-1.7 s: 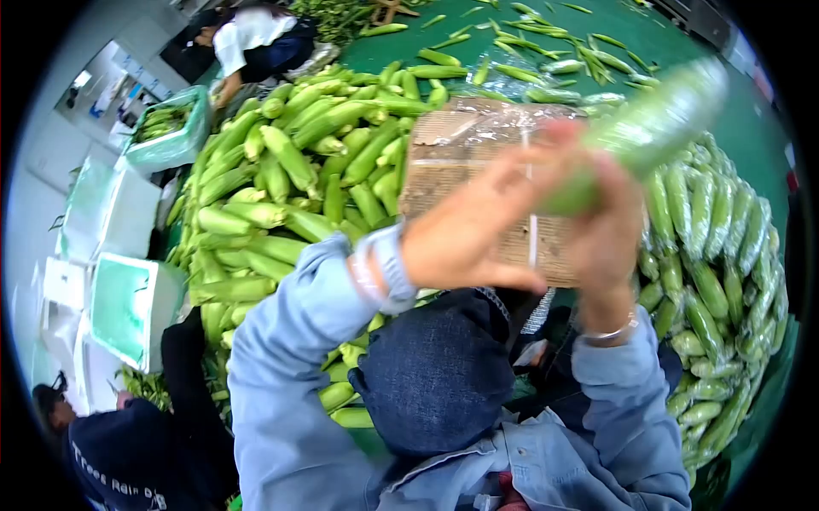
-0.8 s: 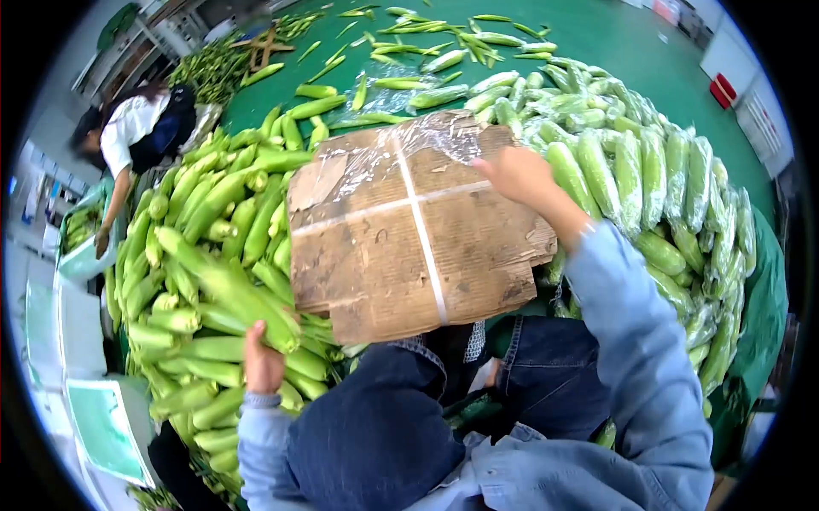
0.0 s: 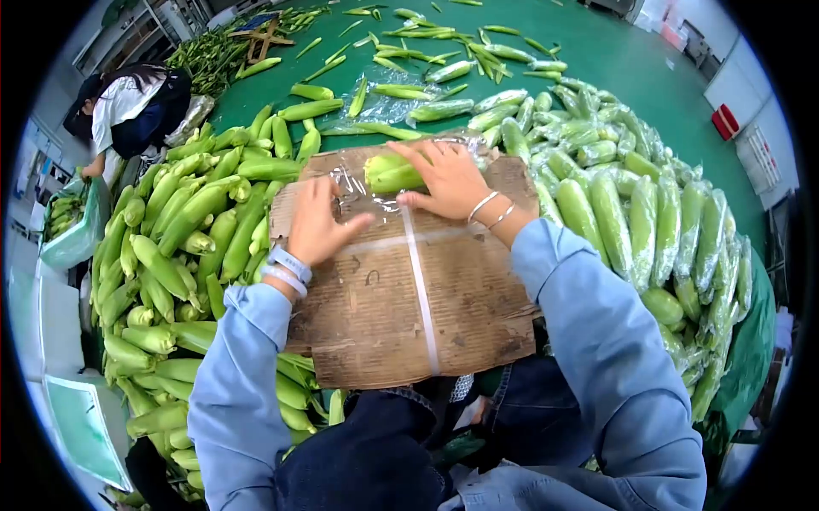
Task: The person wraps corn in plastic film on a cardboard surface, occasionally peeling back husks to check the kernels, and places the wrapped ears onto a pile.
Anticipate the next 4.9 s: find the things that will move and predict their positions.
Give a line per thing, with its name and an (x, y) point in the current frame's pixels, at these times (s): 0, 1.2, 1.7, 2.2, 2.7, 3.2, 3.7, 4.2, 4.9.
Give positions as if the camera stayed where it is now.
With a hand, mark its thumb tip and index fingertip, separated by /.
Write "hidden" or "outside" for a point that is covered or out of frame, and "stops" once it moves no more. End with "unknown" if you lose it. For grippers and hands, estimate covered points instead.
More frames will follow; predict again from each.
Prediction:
ear of corn in green husk: (412, 170) (425, 199) (317, 401) (384, 327) (501, 380) (703, 374) hidden hidden hidden
ear of corn in green husk: hidden hidden hidden hidden hidden (201, 371) (321, 187) (443, 181) (433, 298)
left hand: (360, 212)/(338, 195) (416, 237)/(398, 189) (306, 431)/(343, 371) (411, 326)/(362, 244) (438, 362)/(467, 369) (242, 332)/(219, 345) (315, 220)/(291, 185) (428, 197)/(435, 166) (329, 371)/(319, 375)
right hand: (400, 193)/(394, 149) (412, 149)/(417, 140) (427, 205)/(427, 177) (402, 413)/(385, 368) (552, 352)/(575, 329) (716, 349)/(706, 333) (497, 225)/(520, 220) (457, 146)/(450, 148) (428, 324)/(411, 281)

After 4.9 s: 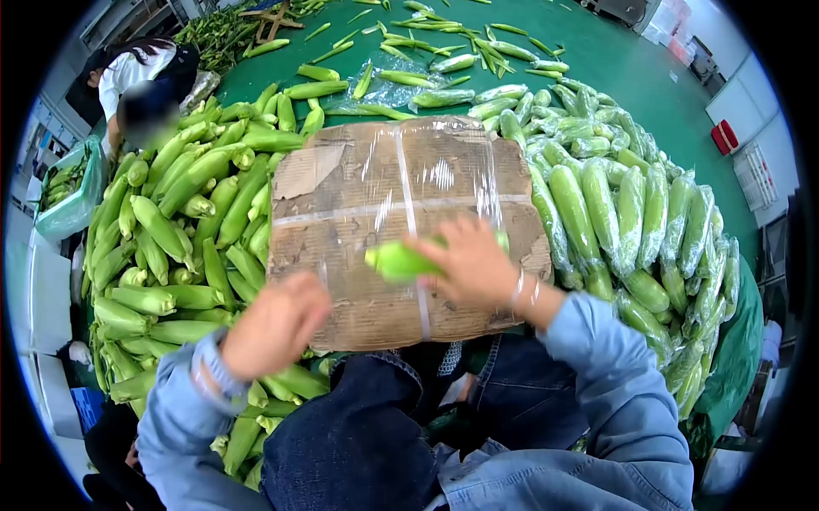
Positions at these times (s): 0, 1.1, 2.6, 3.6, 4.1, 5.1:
ear of corn in green husk: (429, 255) (407, 291) (458, 340) hidden hidden hidden
ear of corn in green husk: hidden hidden hidden (223, 246) (445, 151) (429, 255)
piece of clear plastic film: hidden hidden hidden (435, 152) (460, 156) (422, 208)
left hand: (325, 314)/(315, 319) (375, 309)/(381, 275) (499, 368)/(483, 336) (226, 310)/(213, 261) (417, 182)/(419, 140) (392, 294)/(382, 269)
right hand: (423, 281)/(409, 238) (424, 163)/(433, 164) (512, 324)/(504, 294) (479, 203)/(505, 201) (513, 116)/(505, 118) (387, 243)/(382, 222)

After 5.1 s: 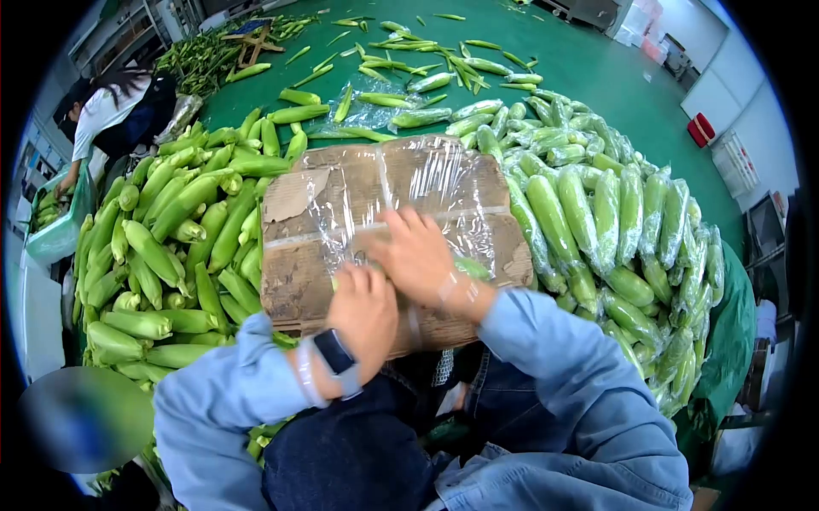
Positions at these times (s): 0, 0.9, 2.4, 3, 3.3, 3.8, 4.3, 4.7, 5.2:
ear of corn in green husk: (416, 268) (288, 339) (393, 325) (423, 358) (413, 352) (449, 328) (433, 319) (426, 332) (391, 312)
piece of clear plastic film: (407, 224) (307, 317) (368, 271) (380, 289) (373, 283) (465, 301) (458, 290) (449, 300) (390, 288)
left hand: (384, 307)/(372, 284) (291, 379)/(309, 353) (288, 302)/(393, 226) (308, 325)/(445, 259) (306, 322)/(453, 267) (443, 354)/(445, 275) (426, 335)/(407, 269) (388, 299)/(446, 297) (372, 286)/(386, 253)
right hand: (375, 259)/(370, 240) (415, 202)/(417, 184) (396, 501)/(387, 503) (385, 505)/(370, 489) outside/(369, 495) (489, 309)/(491, 267) (500, 274)/(488, 268) (497, 245)/(478, 260) (436, 265)/(424, 252)

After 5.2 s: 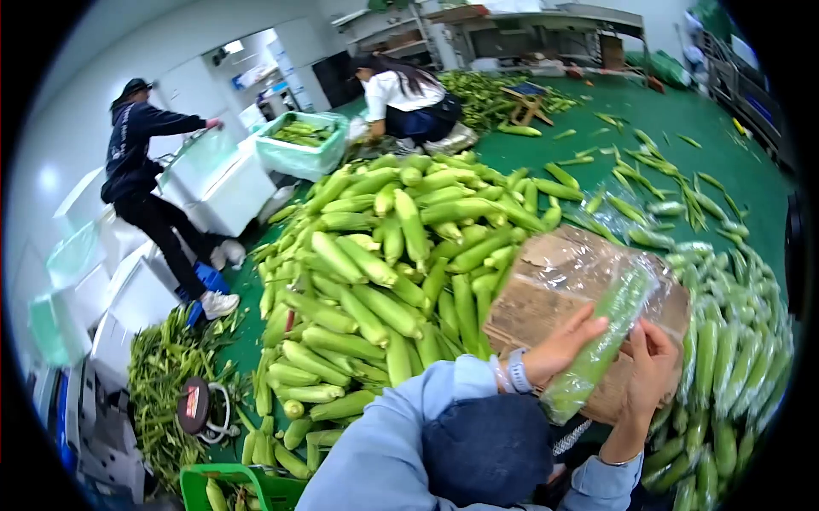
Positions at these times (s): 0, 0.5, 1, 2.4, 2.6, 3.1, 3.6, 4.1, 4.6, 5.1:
ear of corn in green husk: (596, 345) (601, 340) (598, 341) (616, 337) (555, 350) (568, 366) (581, 331) (555, 329) stops
piece of clear plastic film: (612, 322) (614, 316) (618, 319) (639, 341) (566, 372) (617, 305) (638, 287) (662, 301) (655, 320) hidden
left hand: (602, 317)/(611, 310) (600, 374)/(606, 301) (601, 354)/(601, 316) (554, 307)/(576, 312) (571, 311)/(585, 315) (592, 318)/(607, 333) (590, 326)/(600, 334) (551, 338)/(565, 336) (549, 328)/(561, 333) (555, 323)/(566, 334)
right hand: (635, 328)/(631, 318) (637, 316)/(630, 321) (651, 328)/(639, 324) (663, 338)/(662, 347) (568, 372)/(569, 376) (640, 297)/(635, 286) (658, 276)/(656, 264) (676, 282)/(670, 275) (648, 320)/(650, 303) (640, 354)/(637, 338)

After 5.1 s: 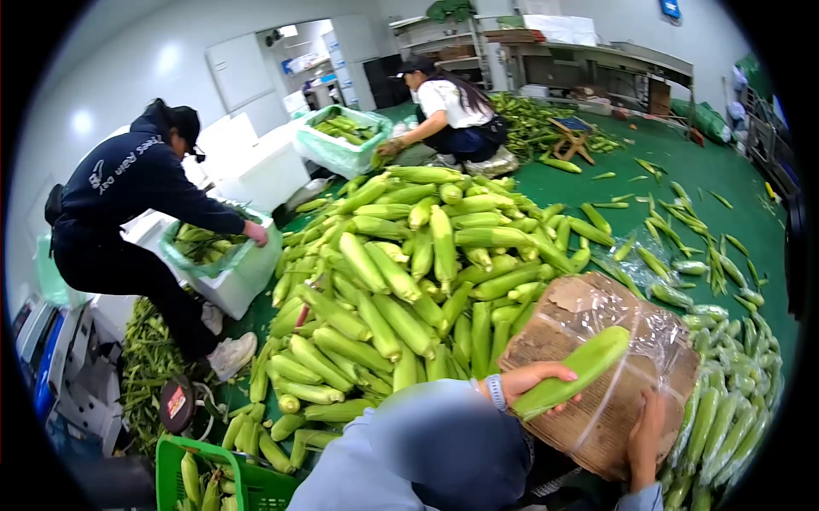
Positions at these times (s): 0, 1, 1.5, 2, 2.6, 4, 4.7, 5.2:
ear of corn in green husk: (573, 372) (571, 366) (573, 347) (576, 335) (554, 348) (501, 354) (542, 393) (556, 396)
left hand: (574, 372)/(581, 384) (573, 362)/(584, 374) (564, 332)/(591, 346) (560, 332)/(561, 318) (538, 316)/(581, 319) (505, 316)/(531, 328) (558, 351)/(573, 372) (574, 359)/(595, 382)
right hand: (643, 412)/(644, 396) (564, 480)/(565, 502) (724, 279)/(725, 268) (566, 393)/(599, 347) (544, 439)/(562, 398) (521, 410)/(519, 397) (567, 428)/(566, 421) (609, 402)/(603, 399)

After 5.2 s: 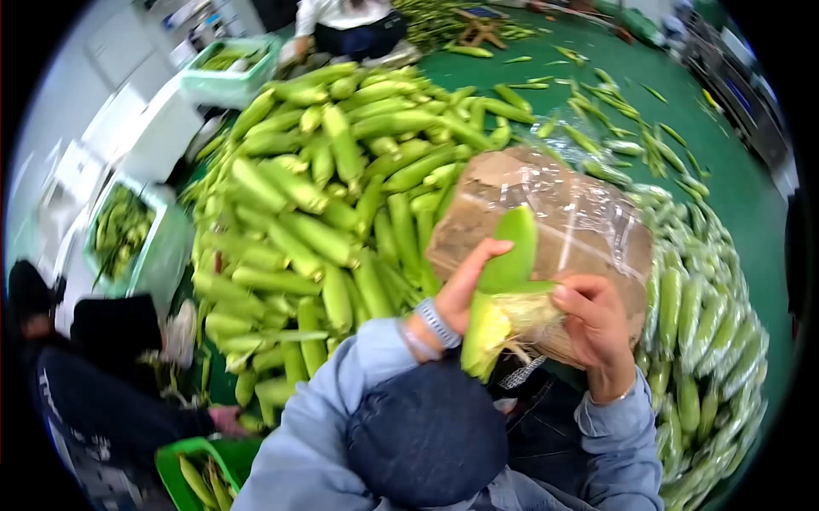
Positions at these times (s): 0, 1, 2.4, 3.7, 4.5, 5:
ear of corn in green husk: (499, 291) (522, 295) (518, 273) hidden hidden hidden
ear of corn in green husk: hidden hidden hidden hidden (573, 184) (598, 200)
left hand: (511, 243)/(543, 268) (513, 231)/(560, 246) (476, 227)/(532, 245) (204, 420)/(189, 411) (555, 204)/(559, 161) (589, 210)/(602, 182)
right hand: (568, 293)/(558, 289) (583, 211)/(575, 206) (531, 251)/(546, 231) (451, 346)/(427, 346) (627, 267)/(636, 278) (607, 195)/(611, 181)

